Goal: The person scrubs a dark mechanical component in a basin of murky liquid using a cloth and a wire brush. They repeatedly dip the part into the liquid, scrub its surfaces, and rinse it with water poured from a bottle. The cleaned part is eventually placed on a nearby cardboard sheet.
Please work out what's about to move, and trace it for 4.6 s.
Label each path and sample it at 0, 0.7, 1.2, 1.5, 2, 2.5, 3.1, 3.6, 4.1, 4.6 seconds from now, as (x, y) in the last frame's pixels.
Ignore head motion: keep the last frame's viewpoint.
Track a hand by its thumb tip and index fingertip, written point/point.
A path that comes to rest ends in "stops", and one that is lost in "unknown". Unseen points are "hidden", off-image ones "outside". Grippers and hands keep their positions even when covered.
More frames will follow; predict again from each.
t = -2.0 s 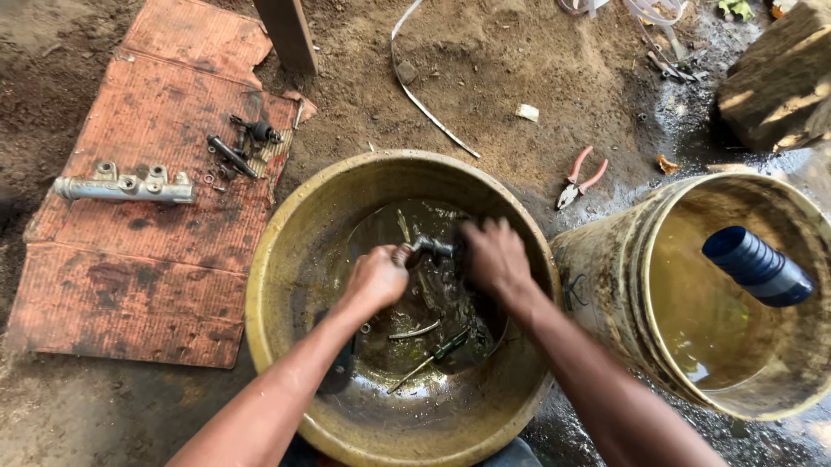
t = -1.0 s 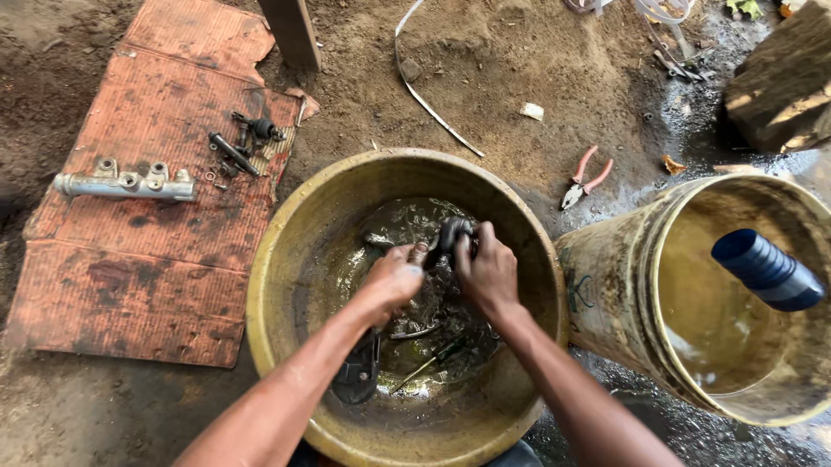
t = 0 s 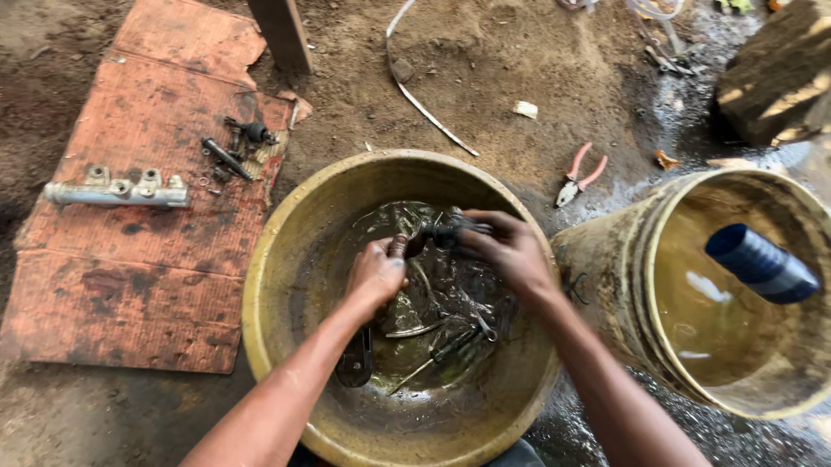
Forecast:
metal pedal lever with orange pad: (383, 285) (376, 286) (368, 278) (365, 277) (386, 282) (392, 304) (371, 283) (395, 304) (384, 284) (387, 311)
dark wet cloth: (465, 235) (459, 236) (442, 221) (469, 255) (454, 229) (467, 234) (468, 278) (460, 226) (463, 261) (435, 227)
left hand: (397, 256)/(400, 241) (398, 258)/(410, 243) (398, 231)/(411, 265) (371, 222)/(394, 253) (396, 240)/(413, 260) (414, 257)/(422, 279) (377, 227)/(386, 256) (405, 263)/(412, 264) (386, 236)/(400, 249) (404, 243)/(416, 261)
right hand: (475, 240)/(466, 222) (452, 247)/(448, 211) (475, 216)/(442, 203) (493, 258)/(471, 236) (458, 240)/(455, 220) (453, 229)/(443, 214) (475, 276)/(465, 257) (452, 227)/(450, 216) (471, 268)/(456, 245) (445, 255)/(415, 214)

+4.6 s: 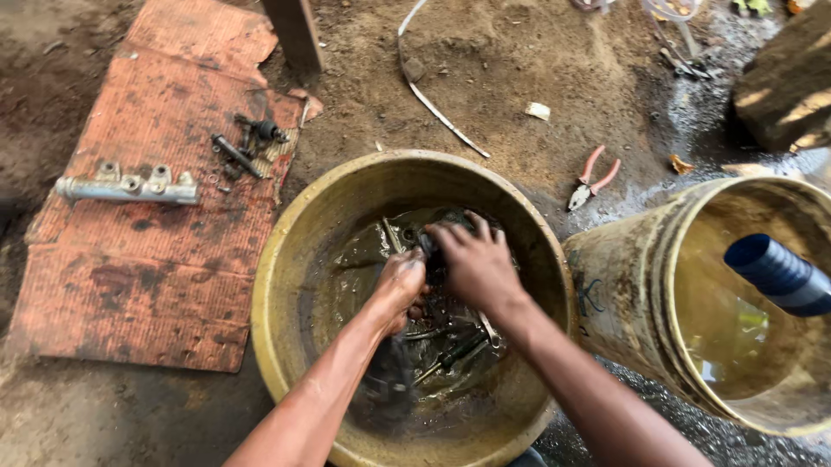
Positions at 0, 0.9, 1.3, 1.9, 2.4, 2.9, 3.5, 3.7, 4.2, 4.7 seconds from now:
metal pedal lever with orange pad: (399, 318) (419, 316) (414, 305) (412, 297) (436, 317) (437, 310) (416, 294) (421, 298) (434, 317) (436, 318)
dark wet cloth: (448, 233) (449, 239) (463, 258) (468, 242) (449, 233) (452, 227) (474, 273) (461, 230) stops
left hand: (416, 249)/(427, 267) (424, 274)/(428, 271) (416, 258)/(430, 266) (405, 259)/(426, 266) (428, 276)/(440, 296) (434, 278)/(444, 285) (430, 250)/(440, 263) (426, 254)/(434, 290) (452, 288)/(460, 296) (453, 298)/(454, 301)
right hand: (458, 262)/(428, 220) (456, 259)/(439, 241) (485, 271)/(468, 252) (473, 261)/(464, 236) (450, 237)/(459, 226) (458, 226)/(459, 226) (487, 279)/(475, 258) (473, 247)/(465, 228) (453, 237)/(460, 231) (448, 250)/(467, 227)

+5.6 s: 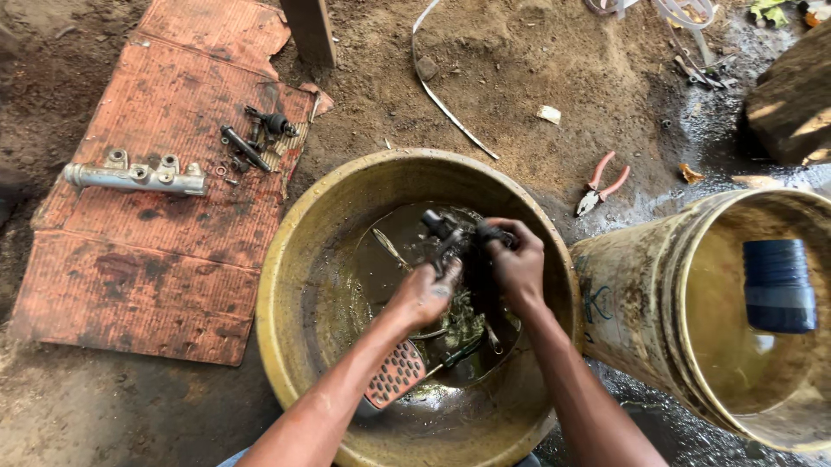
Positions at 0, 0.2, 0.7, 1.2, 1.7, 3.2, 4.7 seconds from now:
metal pedal lever with orange pad: (418, 301) (416, 292) (419, 287) (424, 296) (433, 282) (429, 288) (430, 294)
dark wet cloth: (490, 241) (468, 273) (487, 234) (462, 240) (477, 258) (497, 276) (512, 282)
left hand: (449, 279)/(445, 289) (434, 257)/(442, 260) (446, 247)/(453, 247) (452, 277)/(446, 255) (466, 252)/(467, 238) (474, 278)/(484, 270) (492, 292)/(480, 275)
right hand: (489, 240)/(488, 222) (474, 289)/(466, 265) (506, 239)/(497, 226) (476, 241)/(460, 230) (476, 252)/(467, 249) (477, 244)/(483, 229) (532, 236)/(518, 236)

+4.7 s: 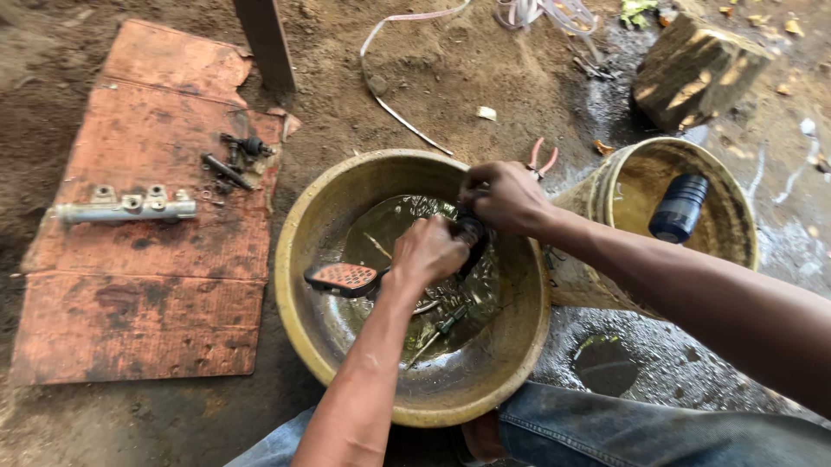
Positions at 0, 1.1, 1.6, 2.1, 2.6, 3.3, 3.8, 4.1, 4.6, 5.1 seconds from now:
metal pedal lever with orange pad: (409, 262) (429, 260) (430, 264) (434, 265) (422, 251) (399, 243) (427, 243) (439, 252) (429, 245) (418, 234)
dark wet cloth: (473, 236) (488, 204) (483, 208) (484, 206) (467, 201) (480, 221) (462, 191) (492, 238) (464, 223) (462, 181)
left hand: (459, 248)/(446, 239) (462, 233)/(458, 209) (464, 234)/(463, 205) (469, 230)/(473, 221) (450, 210)/(435, 195) (421, 219)/(410, 194) (467, 229)/(470, 226) (487, 243)/(478, 247) (473, 242)/(461, 232) (436, 230)/(435, 227)
right hand: (481, 196)/(471, 199) (501, 190)/(501, 206) (505, 199)/(497, 195) (506, 188)/(502, 192) (487, 211)/(490, 212) (494, 215)/(493, 205) (466, 186)/(471, 176) (482, 172)/(479, 180) (469, 222)/(452, 213) (460, 162)/(453, 163)

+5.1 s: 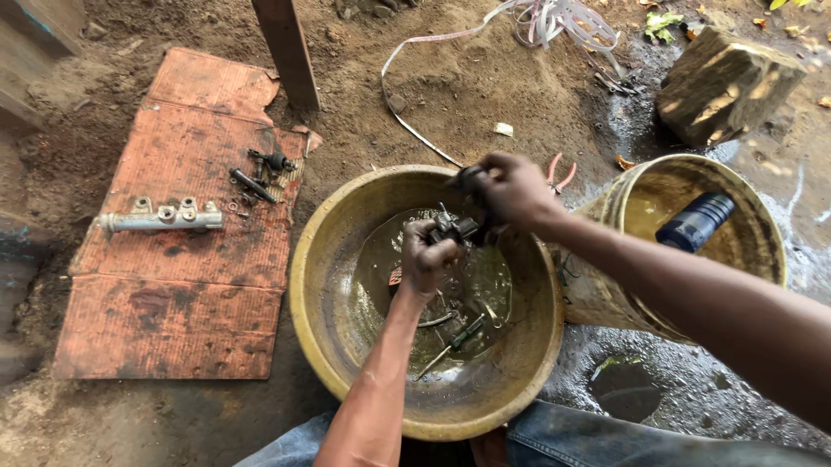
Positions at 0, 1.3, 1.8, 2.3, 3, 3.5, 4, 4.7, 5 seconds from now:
metal pedal lever with orange pad: (434, 246) (468, 260) (458, 253) (460, 260) (447, 253) (478, 261) (471, 253) (472, 230) (466, 233)
dark wet cloth: (476, 197) (494, 253) (502, 227) (487, 205) (501, 217) (494, 235) (499, 230) (492, 213) (490, 219)
left hand: (451, 243)/(450, 240) (448, 198)/(474, 230) (428, 191)/(470, 211) (466, 208)/(478, 195) (425, 199)/(434, 208) (479, 216)/(486, 221) (534, 249)/(490, 199) (515, 228)/(478, 187) (497, 230)/(486, 190)
right hand: (475, 178)/(468, 180) (470, 220)/(474, 208) (504, 212)/(505, 210) (502, 194)/(502, 185) (508, 200)/(509, 202) (478, 225)/(480, 233) (483, 215)/(495, 212) (511, 221)/(520, 223) (518, 239)/(527, 246)

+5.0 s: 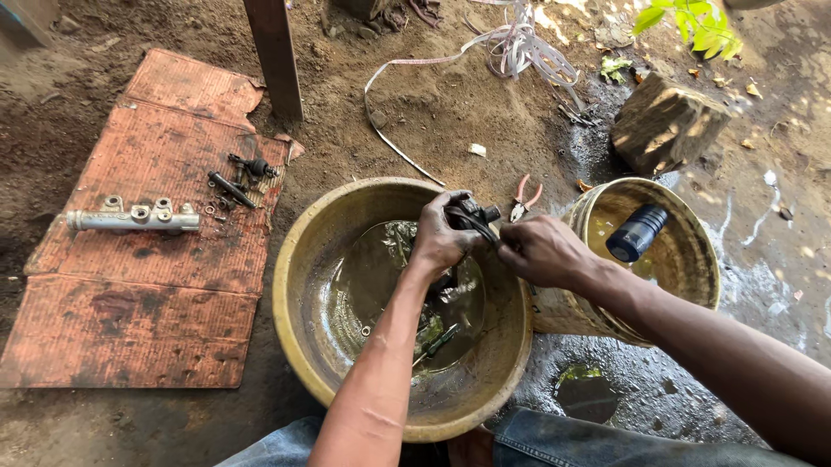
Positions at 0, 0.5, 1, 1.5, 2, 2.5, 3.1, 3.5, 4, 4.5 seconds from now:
metal pedal lever with orange pad: (454, 240) (425, 237) (421, 243) (421, 230) (430, 250) (433, 211) (442, 244) (458, 212) (423, 231) (440, 224)
dark wet cloth: (478, 227) (471, 246) (420, 233) (438, 241) (475, 247) (457, 208) (488, 205) (482, 212) (469, 244) (479, 196)
left hand: (484, 238)/(474, 200) (429, 212)/(437, 193) (408, 244)/(410, 211) (420, 238)/(414, 204) (429, 238)/(441, 236) (437, 205)/(437, 189) (449, 238)/(463, 226) (466, 207)/(474, 205) (437, 216)/(447, 211) (459, 224)/(462, 215)
right hand: (503, 246)/(511, 253) (509, 304)/(509, 305) (441, 265)/(442, 199) (438, 232)/(441, 251) (477, 239)/(481, 234) (463, 228)/(468, 237) (507, 196)/(510, 194) (479, 228)/(482, 232) (466, 246)/(475, 249) (482, 213)/(502, 212)

